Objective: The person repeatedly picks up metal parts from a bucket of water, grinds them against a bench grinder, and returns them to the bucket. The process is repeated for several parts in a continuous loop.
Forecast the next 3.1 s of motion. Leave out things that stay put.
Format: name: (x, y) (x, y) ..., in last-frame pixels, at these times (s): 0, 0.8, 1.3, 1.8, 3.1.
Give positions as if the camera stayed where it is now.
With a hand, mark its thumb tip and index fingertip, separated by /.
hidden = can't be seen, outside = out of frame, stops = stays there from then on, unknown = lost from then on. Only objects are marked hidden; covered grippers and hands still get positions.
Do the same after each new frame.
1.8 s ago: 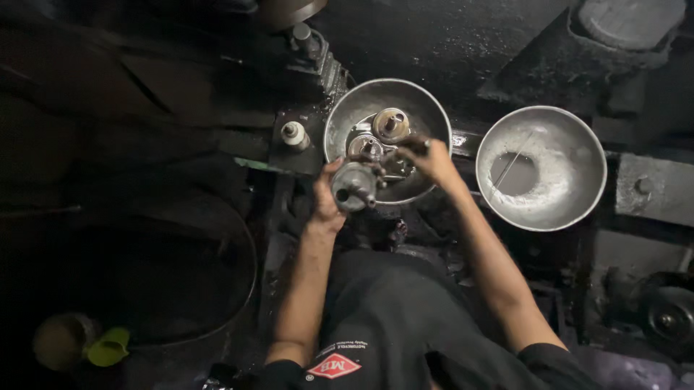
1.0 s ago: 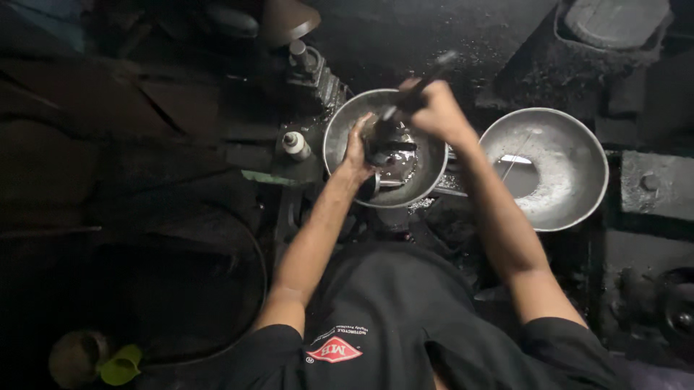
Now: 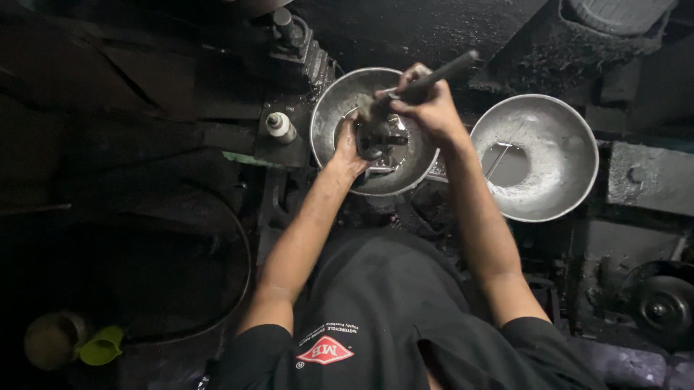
dark-handled cleaning brush: (418, 87) (389, 142) (416, 154) (405, 175) (461, 126)
steel crankshaft half (disc with shaft): (372, 132) (360, 114) (366, 120) (389, 132) (405, 134)
left hand: (354, 110)/(381, 112) (338, 96)/(357, 84) (347, 101)/(363, 86) (368, 117)/(401, 112) (401, 107)/(415, 113)
right hand: (390, 111)/(402, 93) (373, 142)/(377, 130) (403, 144)/(406, 139) (395, 168)/(394, 152) (437, 130)/(453, 110)

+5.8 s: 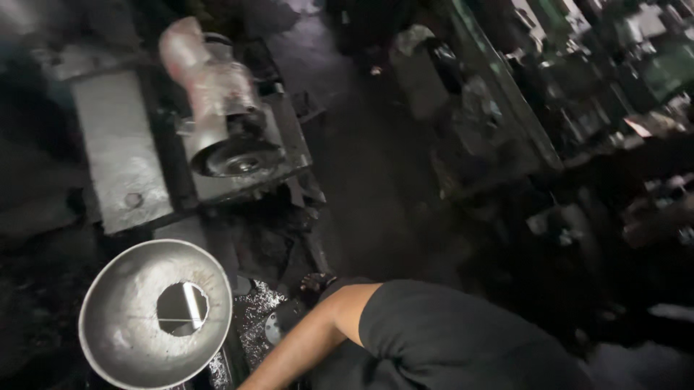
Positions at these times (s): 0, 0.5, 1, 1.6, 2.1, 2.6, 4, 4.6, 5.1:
dark-handled cleaning brush: hidden (196, 342) (220, 374) (202, 369) stops
steel crankshaft half (disc with shaft): hidden (187, 386) outside outside (170, 385) (154, 379) stops
steel crankshaft half (disc with shaft): outside outside outside (162, 366) (155, 341) outside outside outside outside
left hand: (204, 312)/(215, 292) outside/(172, 379) outside outside (155, 376)/(148, 379) outside/(90, 383) outside outside outside/(131, 383)

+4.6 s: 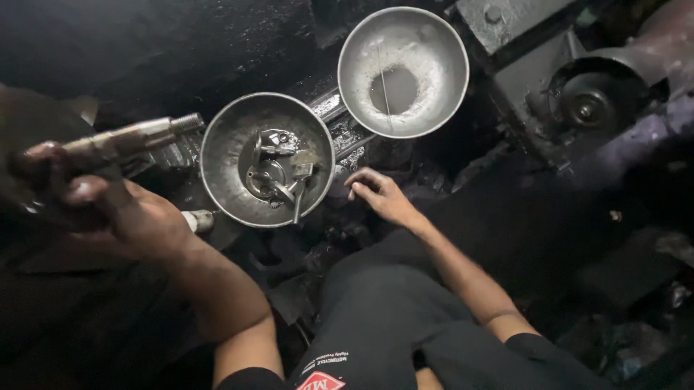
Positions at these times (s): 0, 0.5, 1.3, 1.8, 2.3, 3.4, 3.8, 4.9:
steel crankshaft half (disc with shaft): (60, 163) (287, 161) (541, 149) (535, 137) (541, 135) (534, 142) stops
left hand: (105, 176)/(63, 158) (256, 159)/(279, 147) (516, 161)/(509, 156) (504, 151)/(499, 142) (516, 152)/(514, 143) (511, 153)/(514, 151) (508, 151)/(511, 147) (503, 150)/(506, 140)
right hand: (354, 187)/(348, 184) (376, 195)/(368, 194) (512, 169)/(501, 158) (517, 152)/(522, 128) (531, 148)/(526, 133) (513, 158)/(505, 150) (506, 157)/(496, 153) (511, 156)/(497, 149)

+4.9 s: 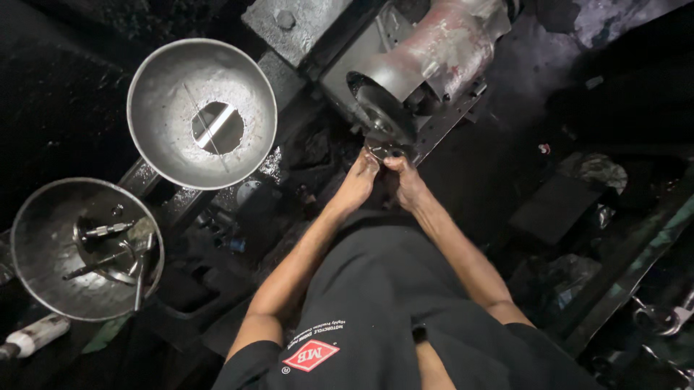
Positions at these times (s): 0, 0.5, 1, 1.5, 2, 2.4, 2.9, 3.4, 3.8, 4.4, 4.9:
steel crankshaft half (disc with shaft): (389, 147) (392, 149) (384, 149) (384, 174) (387, 149) (388, 155) (423, 177) (373, 165) (377, 162) (410, 174) (393, 148)
left hand: (375, 158)/(380, 144) (383, 159)/(387, 151) (374, 164)/(378, 149) (366, 189)/(375, 169) (371, 152)/(383, 144) (375, 153)/(385, 148) (397, 181)/(404, 171) (345, 170)/(367, 162) (354, 165)/(369, 160) (374, 167)/(399, 164) (361, 142)/(388, 142)
right hand: (387, 162)/(375, 154) (394, 159)/(382, 153) (387, 165)/(379, 156) (389, 198)/(377, 171) (393, 159)/(374, 149) (395, 157)/(377, 153) (416, 194)/(409, 167) (370, 180)/(359, 168) (376, 171)/(365, 167) (400, 193)/(402, 178) (383, 157)/(381, 147)

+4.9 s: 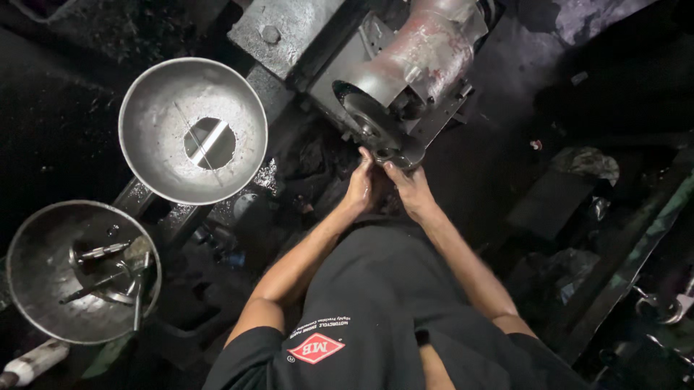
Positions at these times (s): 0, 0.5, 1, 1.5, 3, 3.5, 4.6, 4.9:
steel crankshaft half (disc with shaft): (396, 155) (420, 195) (404, 157) (412, 153) (407, 161) (398, 181) (410, 183) (388, 176)
left hand: (363, 151)/(390, 149) (385, 190)/(408, 171) (386, 167)/(388, 165) (390, 163)/(392, 157) (387, 175)/(390, 164) (377, 199)/(377, 176) (379, 196)/(385, 174) (371, 190)/(378, 179)
right hand: (387, 165)/(383, 155) (419, 224)/(414, 189) (390, 184)/(400, 140) (395, 177)/(416, 134) (398, 181)/(404, 153) (391, 198)/(385, 176) (417, 187)/(401, 169) (425, 172)/(392, 183)

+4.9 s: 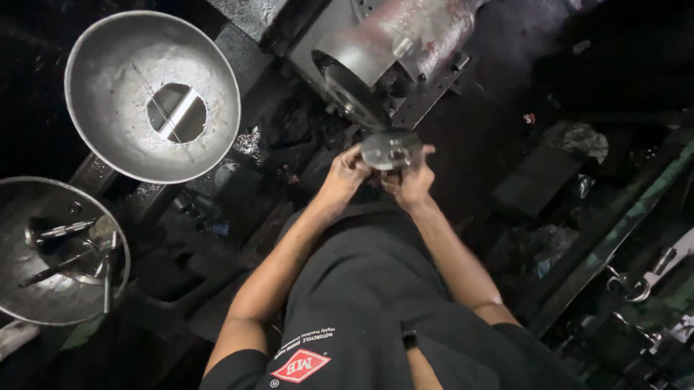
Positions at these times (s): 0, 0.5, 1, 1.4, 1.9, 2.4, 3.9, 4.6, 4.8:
steel crankshaft half (disc with shaft): (391, 151) (390, 139) (397, 139) (395, 136) (410, 173) (406, 149) (410, 145) (407, 150) (417, 169)
left hand: (373, 164)/(381, 153) (373, 146)/(372, 152) (377, 142)/(379, 149) (376, 139)/(379, 147) (383, 188)/(403, 153) (374, 152)/(385, 152) (387, 144)/(399, 139) (391, 160)/(399, 139) (396, 180)/(400, 154)
right hand: (430, 149)/(394, 159) (426, 131)/(387, 154) (428, 133)/(394, 157) (428, 136)/(394, 156) (446, 151)/(406, 152) (398, 169)/(405, 145) (423, 151)/(410, 141) (424, 161)/(408, 144) (443, 172)/(415, 156)

